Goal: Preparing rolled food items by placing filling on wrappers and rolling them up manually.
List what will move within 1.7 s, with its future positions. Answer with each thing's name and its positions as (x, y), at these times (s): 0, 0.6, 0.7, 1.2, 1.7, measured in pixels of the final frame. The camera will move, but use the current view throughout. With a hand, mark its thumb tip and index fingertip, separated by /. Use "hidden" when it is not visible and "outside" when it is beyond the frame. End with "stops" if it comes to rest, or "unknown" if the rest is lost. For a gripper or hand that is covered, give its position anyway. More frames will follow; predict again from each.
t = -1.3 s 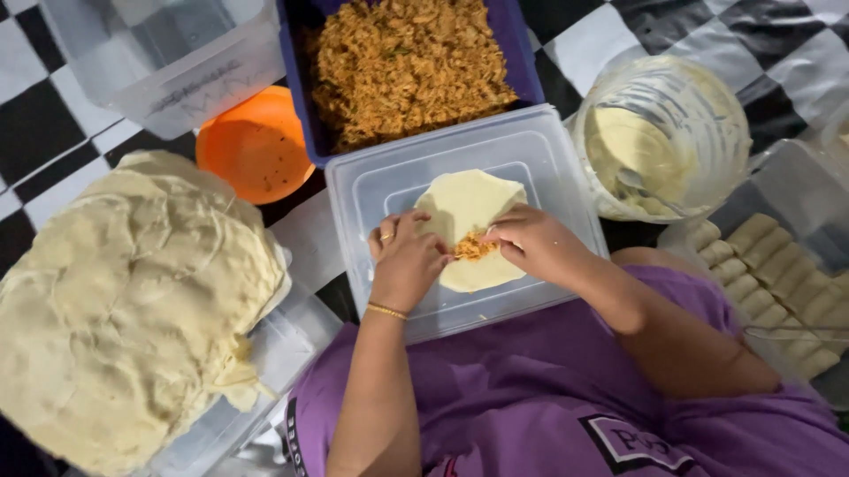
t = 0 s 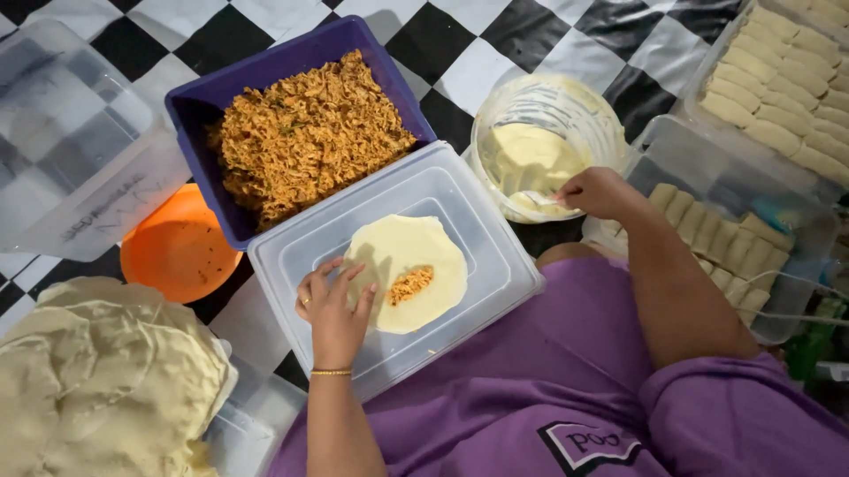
metal spoon: (547, 200) (536, 195) (524, 202) (430, 255) (532, 195)
left hand: (376, 286)/(364, 268) (372, 293)/(364, 283) (374, 296)/(367, 289) (395, 343)/(381, 333) (390, 335)/(384, 333)
right hand: (563, 202)/(561, 199) (563, 204)/(561, 196) (555, 211)/(552, 201) (471, 258)/(467, 262) (541, 195)/(547, 183)

